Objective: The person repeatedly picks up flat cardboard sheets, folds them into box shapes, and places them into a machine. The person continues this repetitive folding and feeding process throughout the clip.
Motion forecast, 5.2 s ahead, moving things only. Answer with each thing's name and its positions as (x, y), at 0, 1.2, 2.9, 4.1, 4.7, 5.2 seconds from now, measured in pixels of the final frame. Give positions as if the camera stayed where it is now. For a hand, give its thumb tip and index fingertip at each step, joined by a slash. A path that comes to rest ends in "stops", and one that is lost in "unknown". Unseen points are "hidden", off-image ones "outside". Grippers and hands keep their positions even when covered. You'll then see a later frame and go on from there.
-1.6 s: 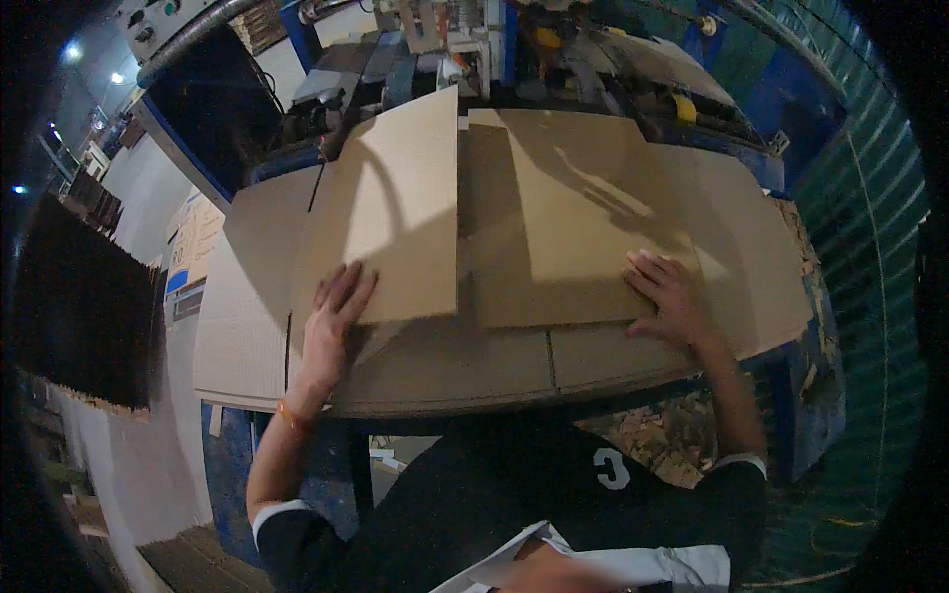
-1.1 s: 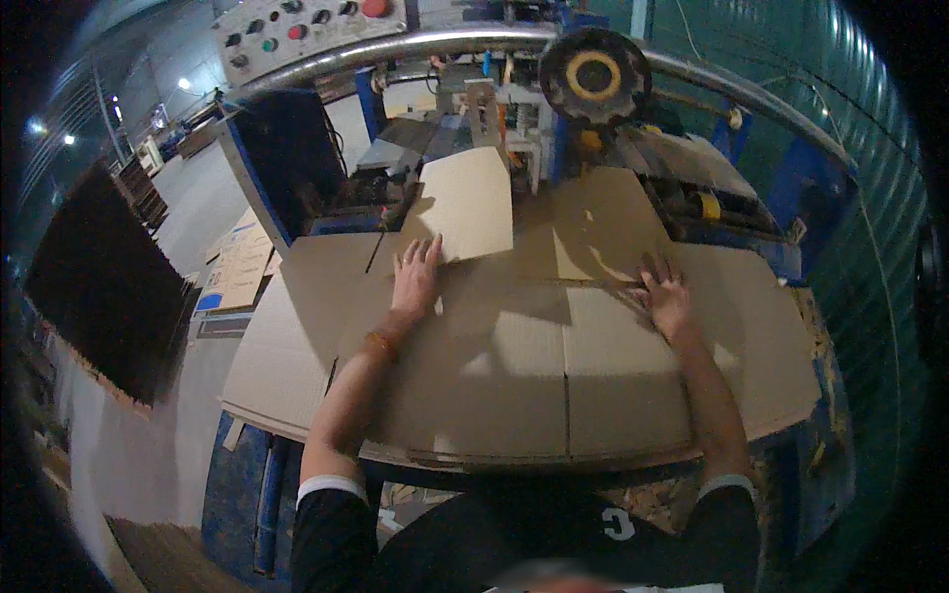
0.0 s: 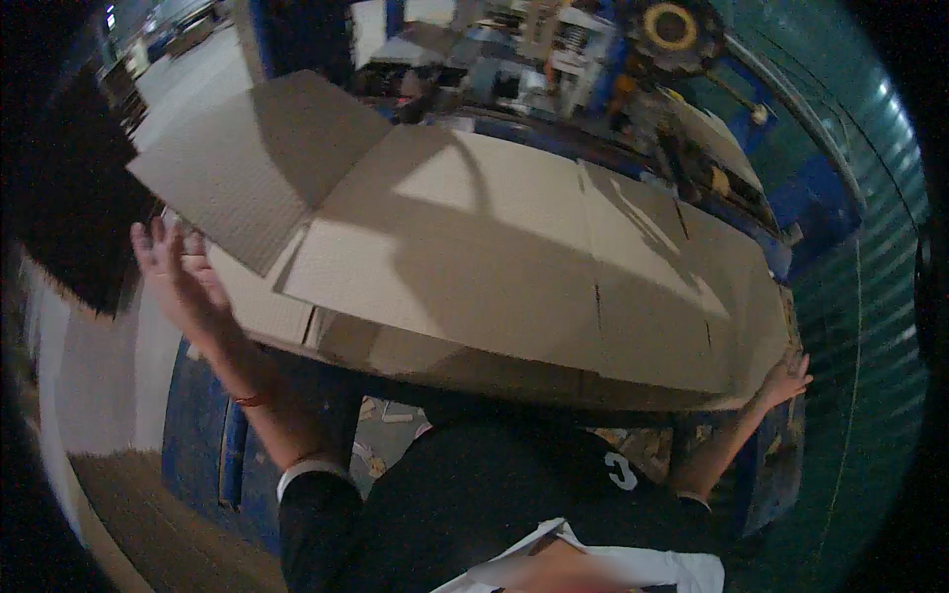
flat cardboard box blank: (497, 252) (563, 246) hidden hidden hidden hidden
flat cardboard box blank: (474, 368) (474, 368) (560, 297) (552, 158) hidden hidden
flat cardboard box blank: hidden hidden hidden (552, 305) (574, 271) (599, 233)
left hand: (173, 229)/(143, 225) (420, 319)/(452, 285) (220, 293)/(218, 275) (421, 165)/(435, 124) (219, 260)/(185, 255) (191, 248)/(188, 236)
right hand: (793, 358)/(806, 363) (636, 384)/(639, 351) (775, 410)/(798, 403) (630, 239)/(644, 211) (742, 361)/(764, 378) (818, 317)/(824, 314)

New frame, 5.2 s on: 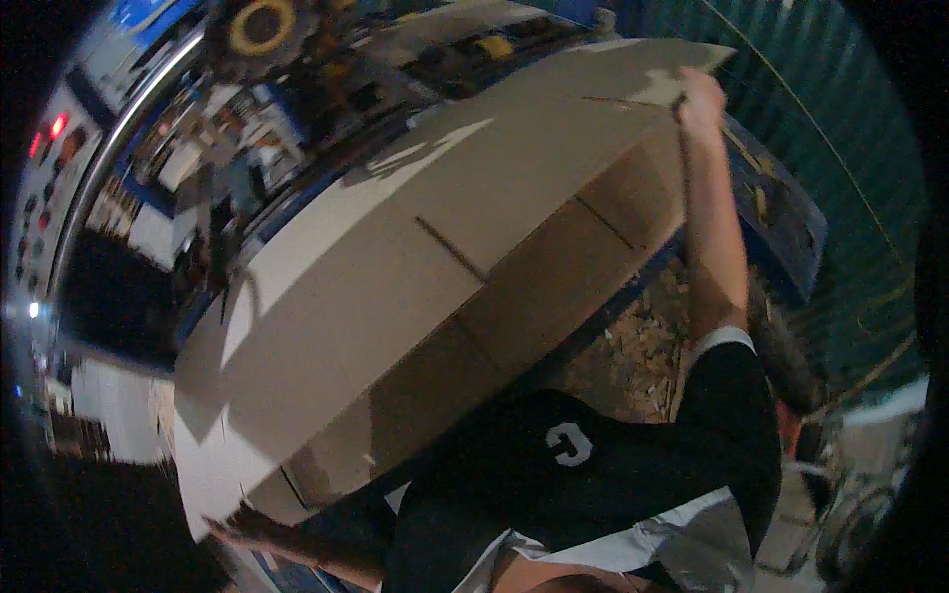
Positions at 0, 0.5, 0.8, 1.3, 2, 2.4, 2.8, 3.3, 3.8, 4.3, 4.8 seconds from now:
flat cardboard box blank: (393, 245) (410, 301) (395, 295) (345, 215) (316, 122) hidden hidden hidden hidden hidden hidden
flat cardboard box blank: (474, 341) (474, 341) (474, 341) (474, 341) (413, 265) (449, 255) (438, 255) (430, 233) (405, 298) (381, 285) (334, 185)
left hand: (211, 513)/(204, 507) (292, 496)/(276, 479) (342, 456)/(335, 417) (284, 336)/(265, 302) (254, 486)/(233, 500) (247, 462)/(223, 471) (218, 504)/(196, 500) (176, 491)/(154, 490) (302, 494)/(284, 478) (324, 441)/(314, 399) (260, 327)/(230, 293)
right hand: (680, 75)/(685, 64) (615, 325)/(607, 309) (579, 315)/(556, 309) (482, 213)/(460, 177) (522, 101)/(531, 87) (700, 160)/(721, 164) (627, 191)/(649, 189) (666, 121)/(691, 120) (602, 308)/(586, 300) (545, 289)/(517, 271) (461, 182)/(450, 148)

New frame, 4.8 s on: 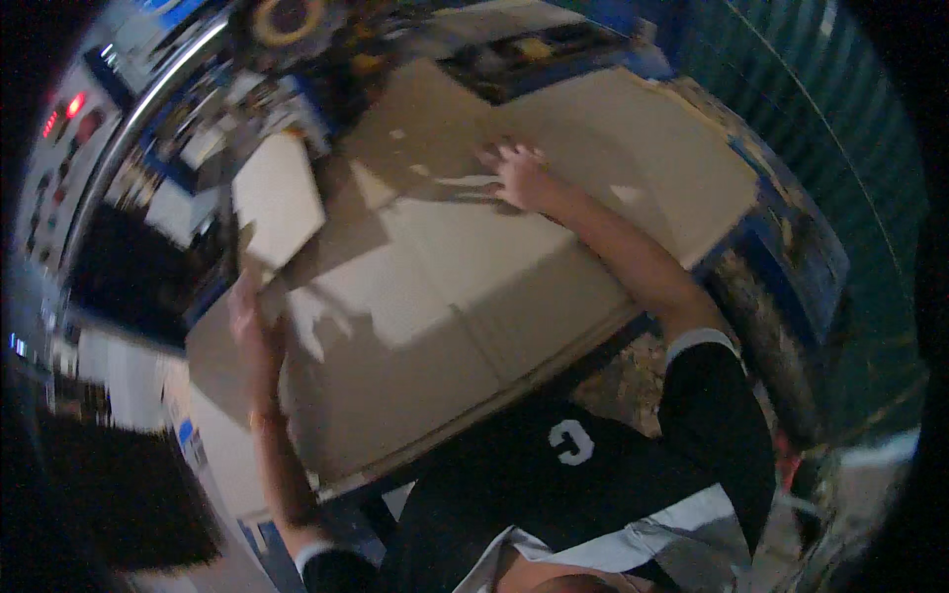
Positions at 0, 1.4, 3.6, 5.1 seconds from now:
flat cardboard box blank: (452, 304) (398, 333) hidden hidden
flat cardboard box blank: hidden (668, 180) (224, 258) (376, 324)
left hand: (276, 317)/(247, 282) (260, 495)/(249, 481) (271, 469)/(224, 439) (347, 446)/(349, 406)
right hand: (495, 188)/(487, 151) (638, 344)/(636, 319) (620, 31)/(639, 16) (591, 329)/(570, 313)

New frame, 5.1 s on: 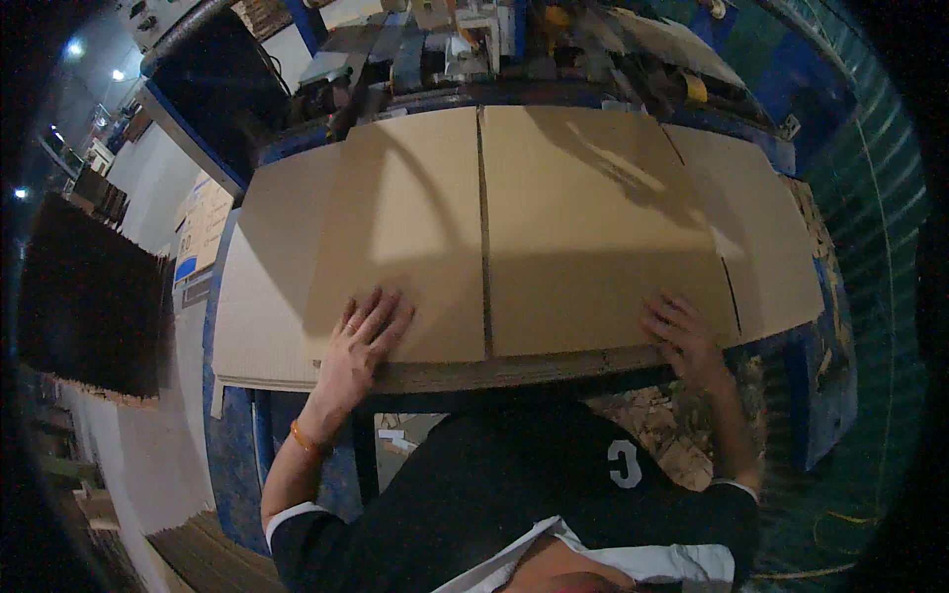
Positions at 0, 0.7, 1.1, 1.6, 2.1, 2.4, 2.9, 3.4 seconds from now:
flat cardboard box blank: (504, 237) (501, 99) (480, 36) hidden hidden hidden hidden hidden
flat cardboard box blank: (756, 237) (756, 237) (479, 242) (497, 239) (520, 253) (523, 247) (529, 228) (520, 236)
left hand: (384, 344)/(410, 305) (400, 169)/(399, 128) (272, 339)/(236, 361) (240, 339)/(213, 344) (241, 341)/(235, 329) (388, 365)/(405, 331) (360, 325)/(372, 280) (328, 196)/(325, 203)
right hand: (654, 348)/(647, 324) (644, 180)/(643, 154) (773, 282)/(789, 272) (824, 285)/(818, 278) (761, 356)/(776, 336) (672, 365)/(658, 356) (718, 252)/(714, 236) (706, 180)/(705, 184)

